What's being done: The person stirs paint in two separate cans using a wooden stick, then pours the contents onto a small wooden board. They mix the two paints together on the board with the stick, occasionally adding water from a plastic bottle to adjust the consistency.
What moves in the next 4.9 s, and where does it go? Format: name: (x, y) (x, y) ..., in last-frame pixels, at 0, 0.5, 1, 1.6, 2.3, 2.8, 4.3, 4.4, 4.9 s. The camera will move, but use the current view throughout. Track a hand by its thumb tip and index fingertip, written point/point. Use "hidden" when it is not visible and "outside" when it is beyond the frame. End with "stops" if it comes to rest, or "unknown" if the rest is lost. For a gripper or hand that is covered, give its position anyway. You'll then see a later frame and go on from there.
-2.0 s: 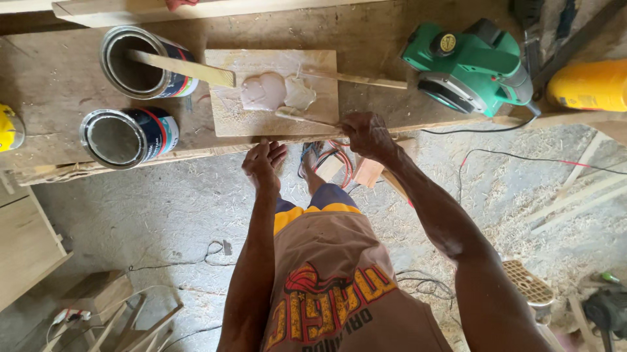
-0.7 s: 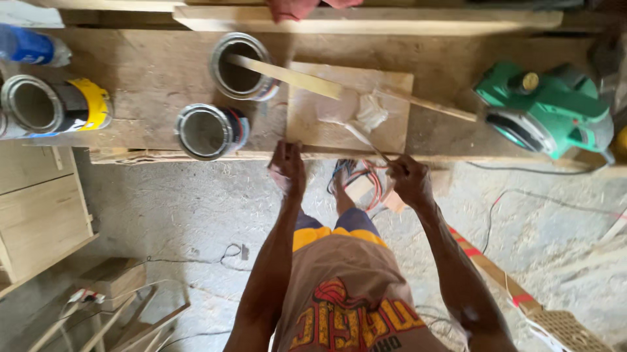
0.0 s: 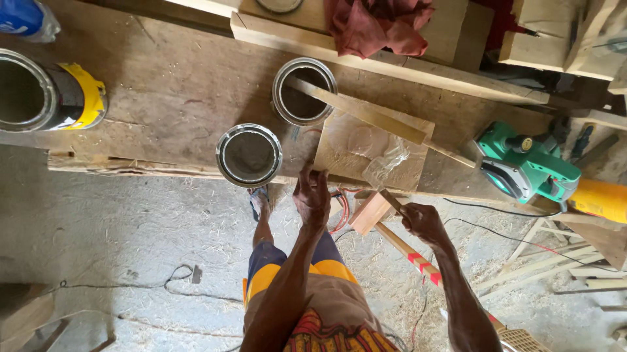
wide wooden mixing stick: (390, 199) (392, 204) (370, 196) (316, 178) (340, 191) (339, 236) (314, 243) (314, 238) (281, 207)
open navy can of pale paint: (249, 155) (249, 155) (249, 155) (244, 151) (254, 159) (271, 181) (269, 181) (268, 179) (257, 169)
left hand: (324, 172)/(313, 163) (317, 178)/(306, 171) (296, 180)/(291, 174) (211, 147)/(257, 149) (233, 137)/(257, 135) (234, 153)/(253, 137) (225, 150)/(250, 143) (223, 148)/(252, 143) (216, 137)/(244, 134)
right hand: (403, 207)/(399, 216) (393, 209)/(394, 202) (383, 212)/(375, 202) (318, 187)/(308, 176) (278, 180)/(285, 176) (289, 211)/(293, 202) (265, 213)/(272, 209) (272, 208)/(274, 206) (289, 226)/(293, 219)

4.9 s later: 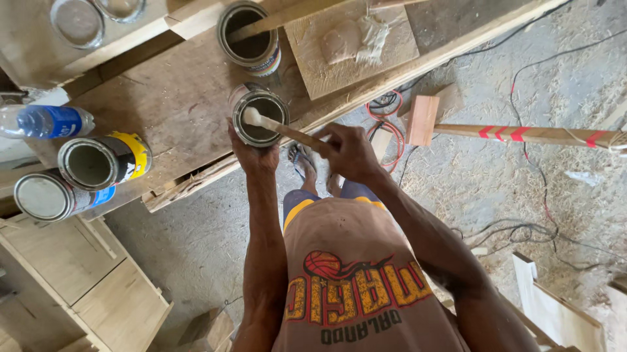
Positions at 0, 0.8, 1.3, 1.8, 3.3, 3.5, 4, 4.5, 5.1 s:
wide wooden mixing stick: (302, 138) (289, 124) (285, 121) (381, 103) (414, 36) (411, 30) (424, 24) (459, 26) (389, 83)
open navy can of pale paint: (259, 115) (250, 102) stops
left hand: (229, 121)/(248, 106) (226, 108)/(246, 90) (229, 109)/(247, 96) (299, 125)/(294, 119) (298, 107)/(295, 107) (298, 109)/(294, 109) (300, 106)/(295, 106) (310, 98)/(305, 98) (377, 84)/(384, 88)
right hand: (317, 149)/(318, 142) (301, 148)/(298, 140) (303, 137)/(296, 133) (387, 107)/(380, 105) (421, 39)/(419, 30) (417, 29)/(419, 28) (430, 29)/(424, 28) (456, 24)/(447, 27) (391, 79)/(388, 77)

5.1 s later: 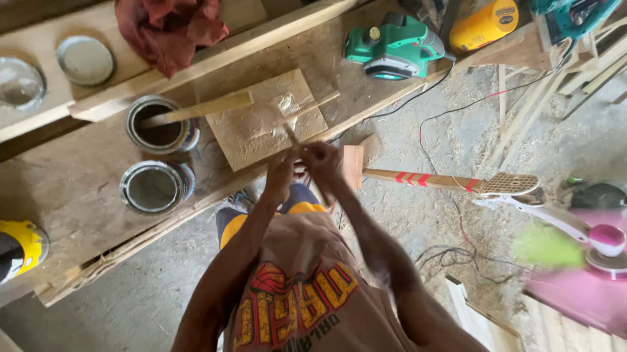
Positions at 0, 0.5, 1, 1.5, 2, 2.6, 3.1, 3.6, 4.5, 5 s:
wide wooden mixing stick: (302, 154) (282, 167) (265, 175) (256, 173) (245, 171) (240, 172) (234, 178) (242, 173) (227, 174) (220, 177)
thin wooden mixing stick: (310, 107) (311, 109) (320, 142) (312, 135) (301, 152) (308, 150) (307, 151) (301, 145) (299, 152) (304, 155)
left hand: (294, 152)/(301, 154) (284, 154)/(286, 152) (266, 159)/(272, 162) (257, 163)/(264, 166) (250, 160)/(250, 169) (248, 167)/(242, 159) (246, 164)/(244, 151) (250, 171)/(257, 145) (233, 172)/(243, 152) (222, 180)/(232, 165)
right hand: (303, 150)/(301, 148) (315, 105)/(316, 101) (316, 149)/(305, 136) (306, 139)/(299, 133) (300, 150)/(293, 140) (304, 149)/(293, 139) (307, 157)/(300, 148) (296, 151)/(290, 140) (297, 154)/(288, 143) (294, 157)/(286, 147)

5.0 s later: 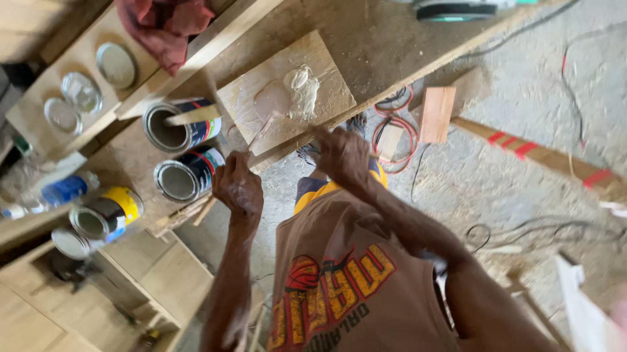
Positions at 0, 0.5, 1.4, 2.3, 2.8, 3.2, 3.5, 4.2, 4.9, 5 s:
wide wooden mixing stick: (237, 166) (240, 177) (259, 166) (259, 166) (203, 221) (145, 210) (126, 150) (125, 144) stops
thin wooden mixing stick: (328, 137) (335, 132) (347, 115) (362, 85) (370, 80) (368, 71) (370, 85) (346, 115) (356, 98) (345, 102)
plastic water bottle with blue label: (56, 194) (56, 194) (56, 194) (56, 194) (56, 194) (56, 194) (56, 194) (138, 202) (236, 212) (266, 198)
left hand: (241, 167)/(248, 154) (250, 171)/(246, 164) (266, 172)/(262, 170) (266, 168)/(264, 167) (217, 215)/(212, 206) (163, 201)/(155, 198) (150, 146)/(139, 143) unknown
right hand: (318, 138)/(308, 127) (329, 133)/(324, 125) (352, 120)/(349, 116) (374, 96)/(369, 87) (365, 77)/(368, 73) (371, 77)/(373, 69) (369, 89)/(370, 81) (345, 121)/(344, 110) (352, 101)/(349, 96) (345, 104)/(340, 98)

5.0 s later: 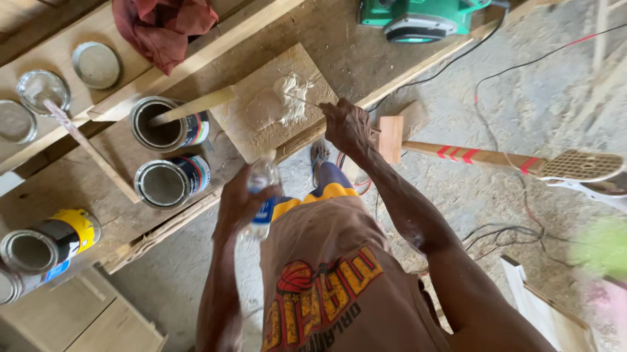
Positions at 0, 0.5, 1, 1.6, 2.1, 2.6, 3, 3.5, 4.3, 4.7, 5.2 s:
thin wooden mixing stick: (326, 110) (320, 121) (320, 113) (325, 127) (333, 113) (324, 135) (324, 112) (336, 116) (310, 134) (316, 121) (346, 118)
small wooden mixing board: (273, 104) (273, 104) (273, 104) (273, 104) (273, 104) (272, 107) (269, 104) (287, 112) stops
plastic water bottle with blue label: (260, 196) (265, 173) (255, 173) (269, 81) (307, 20) stops
left hand: (275, 190)/(259, 167) (281, 157)/(262, 151) (267, 168)/(249, 150) (288, 98)/(258, 55) (293, 37)/outside (261, 160)/(227, 144) (261, 156)/(227, 139) (264, 173)/(259, 169) (278, 163)/(275, 160) (278, 164)/(275, 161) (274, 167)/(270, 163)
right hand: (327, 112)/(322, 106) (322, 118)/(315, 113) (319, 116)/(313, 111) (319, 127)/(317, 124) (328, 118)/(318, 109) (318, 141)/(311, 132) (316, 113)/(311, 107) (332, 114)/(326, 113) (312, 130)/(301, 124) (318, 119)/(307, 114) (348, 118)/(339, 112)

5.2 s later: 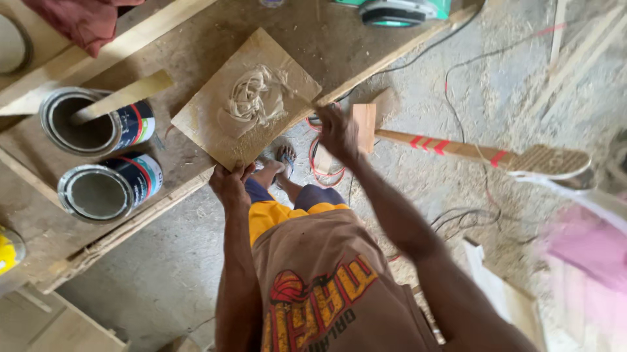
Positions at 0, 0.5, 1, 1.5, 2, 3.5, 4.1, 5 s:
thin wooden mixing stick: (318, 108) (319, 105) (299, 94) (308, 104) (311, 96) (317, 113) (292, 116) (282, 144)
right hand: (320, 108)/(310, 101) (307, 99)/(293, 93) (297, 105)/(283, 99) (298, 109)/(290, 102) (298, 105)/(287, 93) (312, 119)/(304, 109) (294, 116)/(286, 106) (283, 139)/(271, 130)

